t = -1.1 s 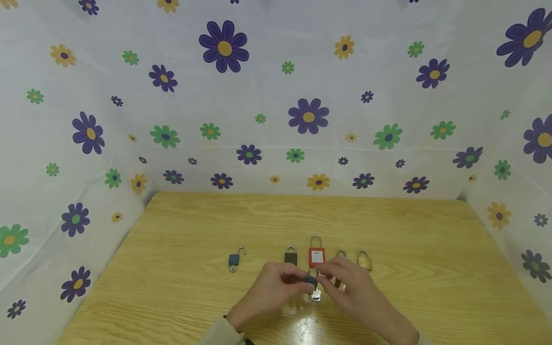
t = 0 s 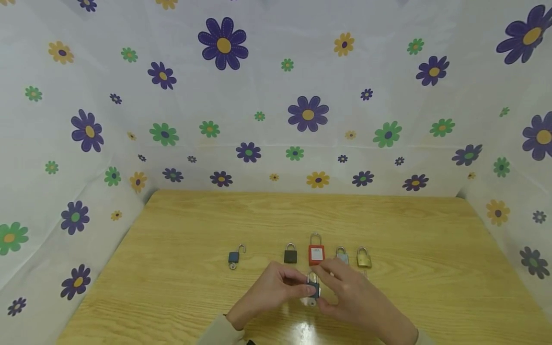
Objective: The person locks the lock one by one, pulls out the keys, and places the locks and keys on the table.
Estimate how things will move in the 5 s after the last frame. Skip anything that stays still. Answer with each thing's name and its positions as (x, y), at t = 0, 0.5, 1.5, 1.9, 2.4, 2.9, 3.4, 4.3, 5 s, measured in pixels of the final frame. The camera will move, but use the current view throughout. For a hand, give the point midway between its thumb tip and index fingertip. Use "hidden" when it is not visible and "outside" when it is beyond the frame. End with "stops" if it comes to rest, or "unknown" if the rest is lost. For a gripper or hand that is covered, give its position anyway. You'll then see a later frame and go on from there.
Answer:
small blue padlock: (314, 287) (318, 290) (306, 267) (309, 266) (309, 266) (310, 266) (306, 258) (264, 253) (251, 254)
small silver key: (311, 301) (317, 304) (311, 279) (313, 279) (313, 278) (314, 279) (315, 279) (307, 282) (268, 284)
left hand: (304, 281) (307, 284) (298, 263) (299, 261) (300, 261) (300, 260) (298, 254) (258, 248) (246, 247)

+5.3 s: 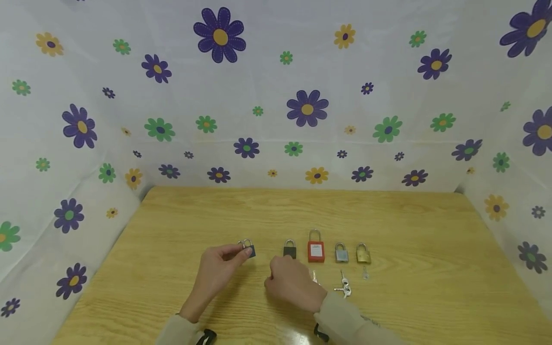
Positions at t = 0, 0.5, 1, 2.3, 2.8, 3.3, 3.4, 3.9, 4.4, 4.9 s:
small blue padlock: (250, 250) (251, 250) (264, 253) (271, 253) stops
small blue padlock: hidden hidden hidden hidden hidden (232, 252) (233, 251) (233, 251) (240, 240) (269, 252)
left hand: (244, 244) (245, 244) (256, 246) (262, 247) (246, 242) (230, 250) (231, 252) (228, 254) (237, 237) (263, 249)
right hand: (268, 275) (266, 275) (310, 253) (358, 269) (363, 271) (362, 272) (361, 272) (361, 273) (352, 270) (334, 266)

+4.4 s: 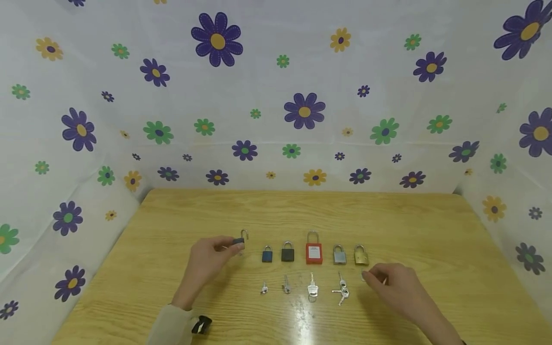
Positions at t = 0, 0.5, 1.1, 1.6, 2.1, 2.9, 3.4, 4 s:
small blue padlock: (238, 241) (266, 254) (292, 273) (301, 279) (304, 278) (304, 277) (308, 282) (310, 286)
left hand: (235, 239) (261, 251) (286, 271) (295, 278) (297, 279) (295, 273) (298, 277) (299, 281)
right hand: (350, 272) (331, 268) (309, 276) (303, 275) (297, 267) (297, 269) (299, 271) (302, 277)

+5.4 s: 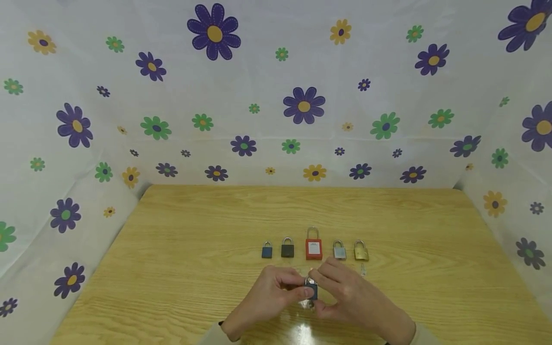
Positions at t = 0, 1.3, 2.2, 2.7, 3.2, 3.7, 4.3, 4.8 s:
small blue padlock: (311, 290) (300, 268) (300, 268) (301, 267) (286, 254) (243, 252) (224, 252) (224, 252)
small dark metal key: (310, 304) (304, 281) (305, 280) (304, 278) (303, 277) (294, 278) (251, 275) (248, 278)
left hand: (302, 284) (292, 264) (291, 265) (291, 265) (278, 251) (238, 248) (221, 246) (219, 246)
right hand: (302, 281) (293, 281) (294, 279) (299, 280) (296, 281) (285, 276) (251, 276) (242, 272)

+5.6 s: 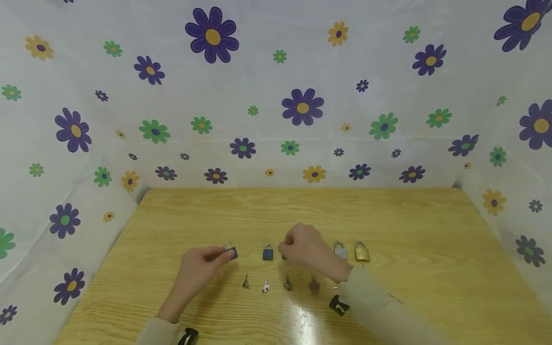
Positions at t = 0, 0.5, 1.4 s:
small blue padlock: (231, 252) (247, 252) (251, 252)
left hand: (228, 246) (242, 247) (243, 247)
right hand: (279, 247) (337, 247) (356, 255)

